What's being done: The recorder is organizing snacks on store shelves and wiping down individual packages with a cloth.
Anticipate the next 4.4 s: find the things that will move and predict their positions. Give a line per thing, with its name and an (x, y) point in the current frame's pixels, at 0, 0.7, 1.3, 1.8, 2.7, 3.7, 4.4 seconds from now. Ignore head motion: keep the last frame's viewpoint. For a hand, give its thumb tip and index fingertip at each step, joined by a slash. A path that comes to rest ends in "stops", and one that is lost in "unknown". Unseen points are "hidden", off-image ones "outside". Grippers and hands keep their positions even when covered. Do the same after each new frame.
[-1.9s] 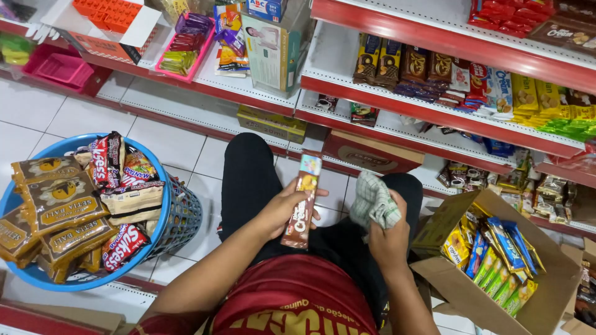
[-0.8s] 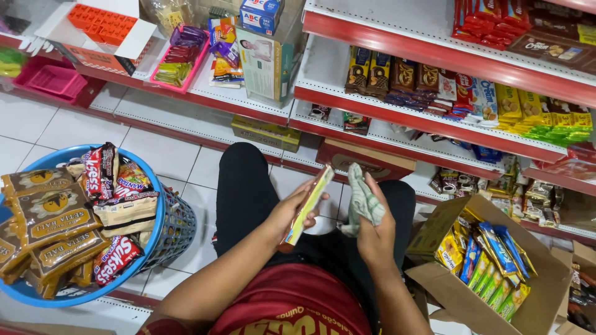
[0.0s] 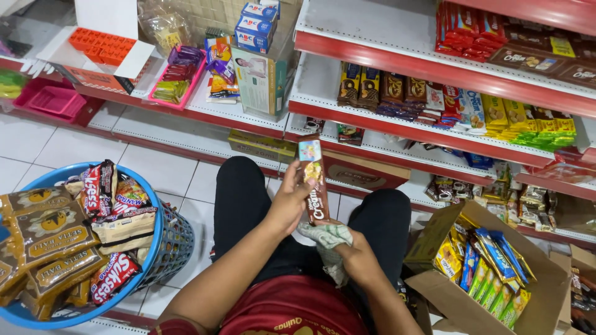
green checked cloth: (328, 244) (401, 158) (413, 124) (414, 120) (413, 120) (410, 204) (436, 234)
brown Cream biscuit pack: (314, 181) (380, 75) (402, 44) (411, 38) (415, 39) (413, 44) (413, 44)
left hand: (312, 179)/(306, 160) (377, 105)/(374, 68) (400, 48)/(397, 31) (401, 50)/(405, 30) (414, 54)/(407, 34) (419, 205)/(418, 174) (436, 233)/(437, 227)
right hand: (333, 246)/(318, 226) (411, 170)/(414, 136) (425, 130)/(437, 90) (423, 130)/(437, 87) (426, 131)/(439, 86) (440, 197)/(425, 191) (504, 275)/(480, 276)

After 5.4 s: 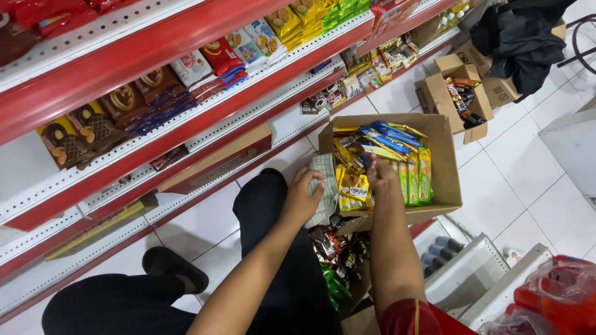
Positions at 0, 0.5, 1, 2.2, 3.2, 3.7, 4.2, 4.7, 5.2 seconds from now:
green checked cloth: (323, 186) (280, 227) (219, 285) outside outside (195, 323) (170, 308) (194, 234) (209, 184)
brown Cream biscuit pack: (380, 154) (304, 201) (176, 288) (144, 307) (134, 291) (122, 287) (65, 257) (122, 252) outside
left hand: (324, 183)/(321, 179) (304, 201)/(310, 189) (181, 299)/(199, 278) (93, 320)/(133, 276) (98, 295)/(128, 266) (98, 314)/(90, 280) (36, 303)/(41, 260) (84, 328)/(83, 272) outside
right hand: (374, 154)/(371, 157) (305, 234)/(306, 223) (225, 287)/(226, 239) outside outside (196, 323)/(183, 313) (175, 310)/(158, 292) (194, 214)/(171, 194) (209, 170)/(203, 164)

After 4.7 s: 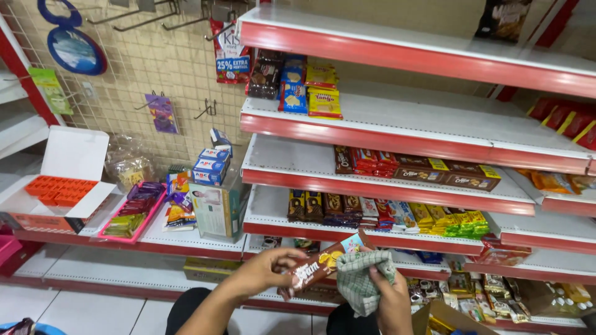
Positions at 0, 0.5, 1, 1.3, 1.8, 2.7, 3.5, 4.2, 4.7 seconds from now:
green checked cloth: (361, 279) (363, 270) (355, 211) (354, 210) (354, 208) (352, 240) outside outside outside
brown Cream biscuit pack: (324, 263) (324, 185) (339, 162) stops
left hand: (296, 282)/(307, 259) (321, 200)/(320, 198) (337, 154)/(327, 146) (340, 158)/(329, 153) (341, 160)/(331, 154) (334, 203)/(331, 176) (332, 209)/(331, 190) (411, 333)/(413, 314) outside
right hand: (373, 267)/(364, 253) (371, 261)/(364, 258) (365, 219)/(371, 187) (365, 218)/(367, 187) (365, 218)/(367, 186) (357, 254)/(364, 220) outside outside outside

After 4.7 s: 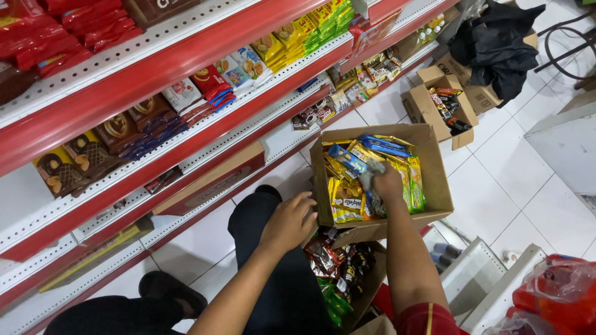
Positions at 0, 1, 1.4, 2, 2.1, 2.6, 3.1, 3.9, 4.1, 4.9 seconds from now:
green checked cloth: (371, 181) (372, 185) (291, 216) outside outside (116, 334) outside outside outside (182, 320)
green-yellow Sari Gandum pack: hidden (385, 163) (275, 182) (120, 323) (123, 327) (171, 310) (112, 334) (100, 323) (140, 318) (131, 326)
blue wafer pack: (348, 160) (329, 160) (329, 160) hidden hidden hidden hidden hidden hidden hidden
left hand: (315, 216)/(313, 203) (313, 210)/(312, 202) (267, 197)/(276, 176) (94, 305)/(113, 278) (92, 314)/(114, 290) (150, 303)/(174, 278) (80, 324)/(104, 308) (77, 323)/(55, 309) (102, 310)/(125, 285) outside/(113, 334)
right hand: (372, 173)/(373, 165) (371, 179)/(392, 175) (293, 222)/(302, 196) outside outside/(193, 314) (155, 329)/outside (202, 325)/(169, 322) outside outside (171, 313)/(144, 302)

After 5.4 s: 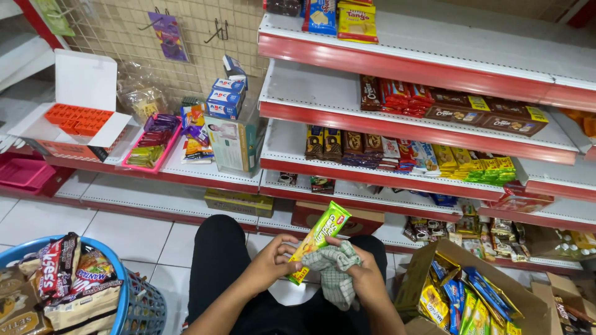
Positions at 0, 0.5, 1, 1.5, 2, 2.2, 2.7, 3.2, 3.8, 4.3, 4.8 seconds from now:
green checked cloth: (335, 271) (335, 280) (320, 270) (363, 158) (361, 161) (360, 161) (358, 161) (359, 162) (349, 166) (394, 258) (419, 285)
green-yellow Sari Gandum pack: (317, 243) (300, 227) (310, 210) (328, 107) (333, 91) (335, 90) (342, 91) (343, 91) (351, 96) stops
green-yellow Sari Gandum pack: hidden hidden hidden hidden hidden hidden hidden hidden hidden (491, 320) (474, 327)
left hand: (299, 266)/(297, 240) (265, 218)/(265, 205) (300, 211)/(293, 195) (327, 115)/(319, 100) (333, 97)/(327, 91) (334, 100)/(331, 89) (340, 99)/(336, 89) (343, 101)/(337, 92) (333, 172)/(322, 137) (394, 251)/(386, 228) (419, 280)/(420, 278)
right hand: (338, 263)/(326, 241) (345, 271)/(337, 249) (324, 260)/(314, 243) (374, 167)/(381, 131) (371, 167)/(371, 128) (372, 168)/(372, 127) (370, 167)/(371, 127) (371, 167)/(372, 127) (358, 179)/(365, 139) (447, 270)/(427, 268) outside

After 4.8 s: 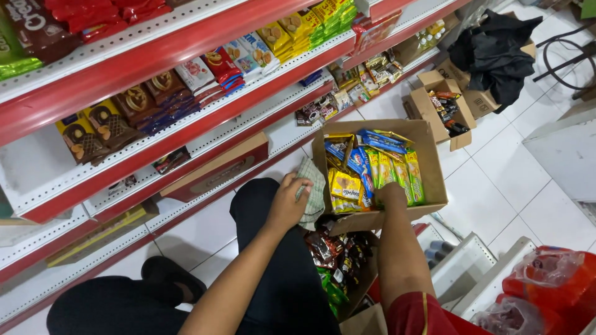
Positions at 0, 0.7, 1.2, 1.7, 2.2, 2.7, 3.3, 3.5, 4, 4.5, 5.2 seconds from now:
green checked cloth: (312, 191) (298, 203) (210, 248) (216, 259) (157, 294) (202, 255) outside outside (162, 265) (141, 115) (143, 113)
green-yellow Sari Gandum pack: (375, 172) (314, 162) (139, 292) (125, 330) (152, 311) (136, 298) (119, 289) (96, 293) (42, 243) outside (14, 29)
left hand: (310, 187)/(311, 183) (285, 187)/(289, 185) (169, 273)/(181, 257) (164, 313)/(146, 276) (114, 289)/(157, 248) (136, 273)/(139, 251) (92, 272)/(134, 248) (99, 266)/(85, 252) (110, 249)/(100, 213) (7, 101)/outside (18, 14)/(4, 10)
right hand: (370, 191)/(389, 193) (315, 190)/(324, 188) (231, 229)/(227, 211) (223, 264)/(213, 242) (188, 305)/(137, 288) (202, 265)/(186, 246) outside outside/(173, 326) (165, 259)/(151, 249) (168, 127)/(135, 78) (175, 119)/(129, 68)

